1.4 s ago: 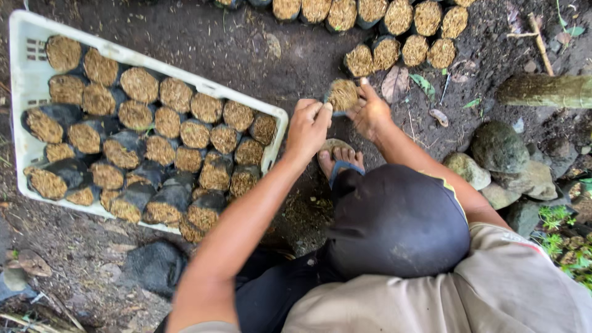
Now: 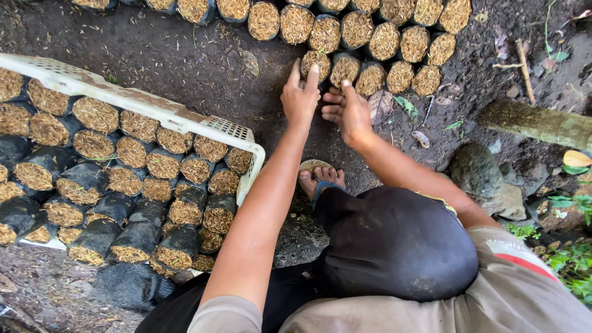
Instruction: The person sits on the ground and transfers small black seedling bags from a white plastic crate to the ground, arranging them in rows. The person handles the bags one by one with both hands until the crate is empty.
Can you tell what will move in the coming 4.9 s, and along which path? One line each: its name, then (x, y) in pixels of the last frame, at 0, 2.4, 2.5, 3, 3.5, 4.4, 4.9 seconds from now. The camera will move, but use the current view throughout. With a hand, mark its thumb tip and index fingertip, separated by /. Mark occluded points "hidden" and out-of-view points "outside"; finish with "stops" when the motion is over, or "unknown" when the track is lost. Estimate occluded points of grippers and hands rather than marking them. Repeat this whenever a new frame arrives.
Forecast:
white plastic crate: (111, 166) (113, 149) (113, 150) (116, 151) (119, 170) stops
black seedling bag: hidden hidden (256, 42) (252, 18) (252, 18) hidden hidden
left hand: (316, 66)/(299, 57) (99, 194)/(105, 193) (99, 193)/(105, 195) (120, 211)/(124, 210) (106, 222)/(121, 223) (3, 234)/(34, 225) outside/(18, 235)

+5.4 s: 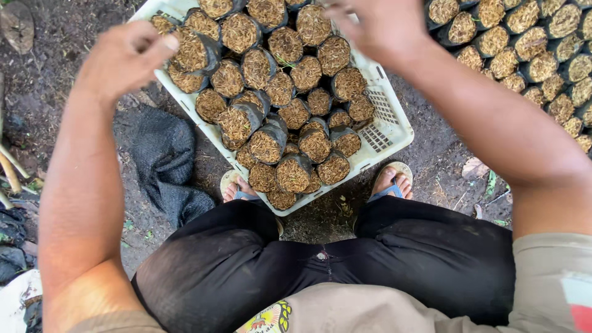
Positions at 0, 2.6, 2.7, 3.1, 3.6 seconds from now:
left hand: (166, 41)/(155, 50) outside outside (179, 44)/(176, 37) (248, 123)/(235, 118)

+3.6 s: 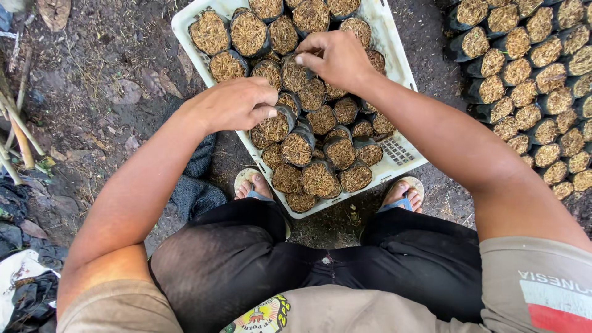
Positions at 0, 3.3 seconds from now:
left hand: (275, 118)/(262, 112) (227, 2)/outside
right hand: (302, 59)/(303, 49) outside

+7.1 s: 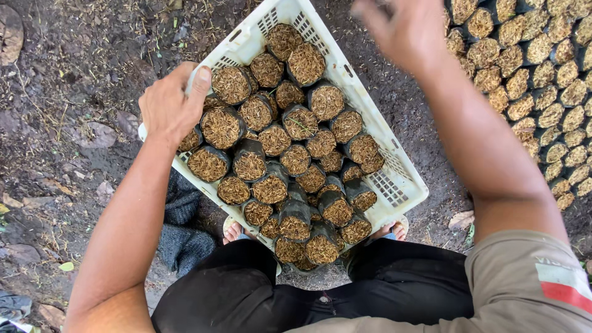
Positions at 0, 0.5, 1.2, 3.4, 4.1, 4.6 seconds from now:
white plastic crate: (287, 134) (288, 137) (290, 141) (290, 132) (300, 158) (300, 158)
black seedling bag: (306, 64) (311, 79) (415, 39) (412, 28) hidden hidden
black seedling bag: (327, 102) (325, 112) (419, 75) (424, 67) stops
black seedling bag: (363, 149) (363, 149) (363, 149) (363, 149) (360, 177) (424, 110)
left hand: (206, 73)/(200, 84) (208, 74)/(201, 79) (214, 70)/(205, 72) (208, 63)/(199, 68) (263, 75)/(261, 64) (336, 119)/(322, 106)
right hand: (352, 43)/(353, 33) (329, 87)/(321, 83) (438, 55)/(430, 50) (433, 27)/(433, 32) (373, 176)/(367, 170) (444, 123)/(442, 119)

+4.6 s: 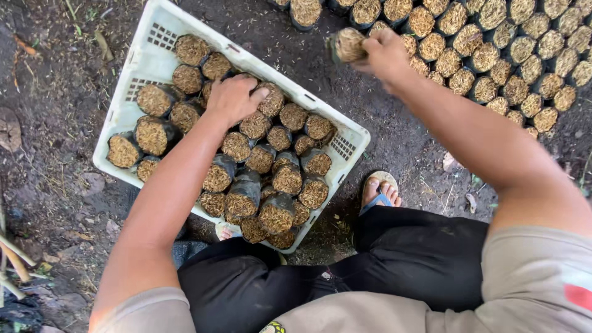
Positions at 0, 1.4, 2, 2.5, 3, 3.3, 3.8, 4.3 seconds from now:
black seedling bag with green sprig: (231, 100) (231, 100) (233, 100) (275, 69) (371, 71) (361, 74) (359, 71) hidden
black seedling bag: (255, 124) (255, 124) (259, 117) (306, 101) (387, 91) (380, 93) (379, 84) hidden
black seedling bag: (349, 44) (351, 31) (358, 40) hidden hidden hidden hidden hidden
left hand: (267, 89)/(256, 85) (223, 75)/(219, 68) (213, 87)/(209, 83) (206, 66)/(198, 57) (209, 86)/(203, 73) (211, 88)/(205, 72) (218, 93)/(213, 81) (269, 145)/(266, 138)
right hand: (367, 44)/(365, 43) (352, 34)/(348, 45) (255, 97)/(256, 100) (313, 74)/(307, 71) (393, 72)/(390, 76) (387, 80)/(381, 79) (384, 71)/(379, 70) (351, 84)/(351, 73)

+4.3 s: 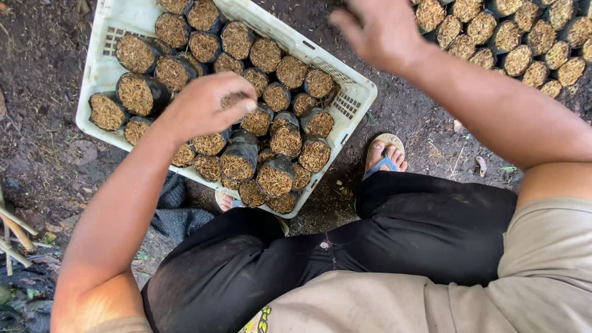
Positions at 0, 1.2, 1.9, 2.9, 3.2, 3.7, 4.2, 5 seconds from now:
black seedling bag: (238, 160) (275, 116) (418, 79) hidden hidden hidden hidden hidden
black seedling bag: hidden hidden hidden (332, 119) (332, 125) (359, 91) (464, 82) (455, 71)
black seedling bag: hidden hidden hidden hidden hidden (382, 124) (480, 104) (476, 101)
black seedling bag: (275, 177) (275, 177) (275, 177) (275, 177) (275, 177) (275, 177) (281, 168) (364, 141)
left hand: (255, 104)/(254, 98) (266, 111)/(252, 105) (393, 102)/(376, 96) (283, 169)/(287, 151) (258, 158)/(272, 146) (264, 174)/(278, 172) (250, 158)/(266, 157) (326, 125)/(344, 131)
right hand: (343, 23)/(343, 9) (408, 43)/(404, 54) (417, 87)/(408, 69) (349, 125)/(337, 117) (330, 117)/(315, 121) (393, 111)/(386, 101) (488, 93)/(481, 88) (458, 71)/(461, 71)

